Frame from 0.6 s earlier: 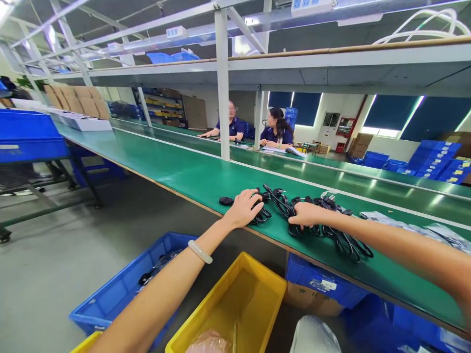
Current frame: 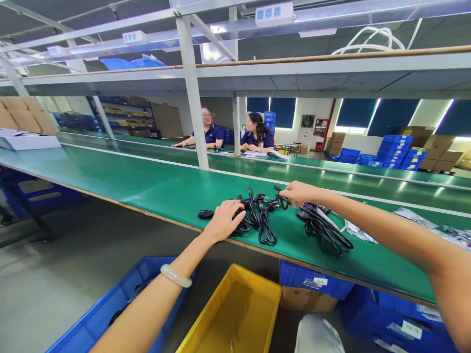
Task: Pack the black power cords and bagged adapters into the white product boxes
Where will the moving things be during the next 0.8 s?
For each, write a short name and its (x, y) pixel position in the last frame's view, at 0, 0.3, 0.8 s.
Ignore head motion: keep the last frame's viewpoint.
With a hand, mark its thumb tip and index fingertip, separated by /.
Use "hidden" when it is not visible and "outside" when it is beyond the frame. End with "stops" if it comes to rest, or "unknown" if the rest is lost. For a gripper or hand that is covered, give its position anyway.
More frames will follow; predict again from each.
right hand: (281, 198)/(291, 207) (324, 223)/(332, 224) (328, 219)/(333, 220)

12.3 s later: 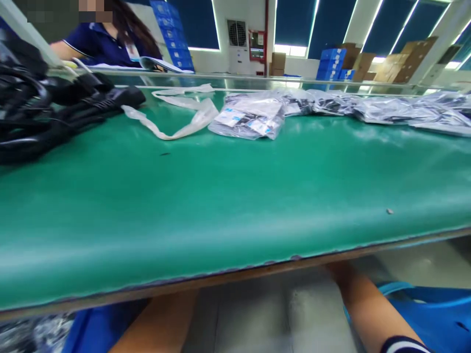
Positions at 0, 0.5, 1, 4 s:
brown cardboard box: hidden hidden (226, 228) (218, 257)

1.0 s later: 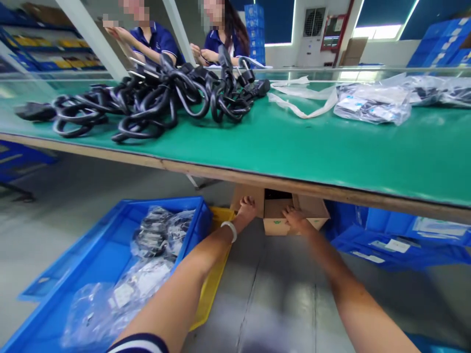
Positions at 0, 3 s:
brown cardboard box: (280, 210) (279, 229)
left hand: (257, 209)/(255, 205) (277, 295)/(278, 285)

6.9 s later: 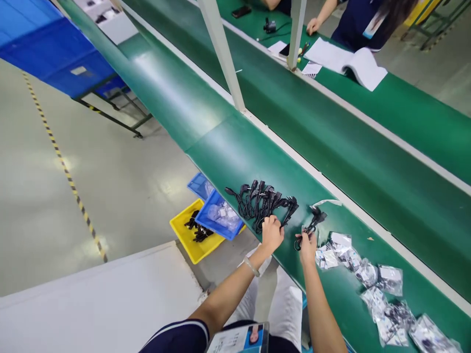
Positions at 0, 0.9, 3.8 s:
left hand: (282, 228)/(283, 229) (294, 236)/(297, 232) unknown

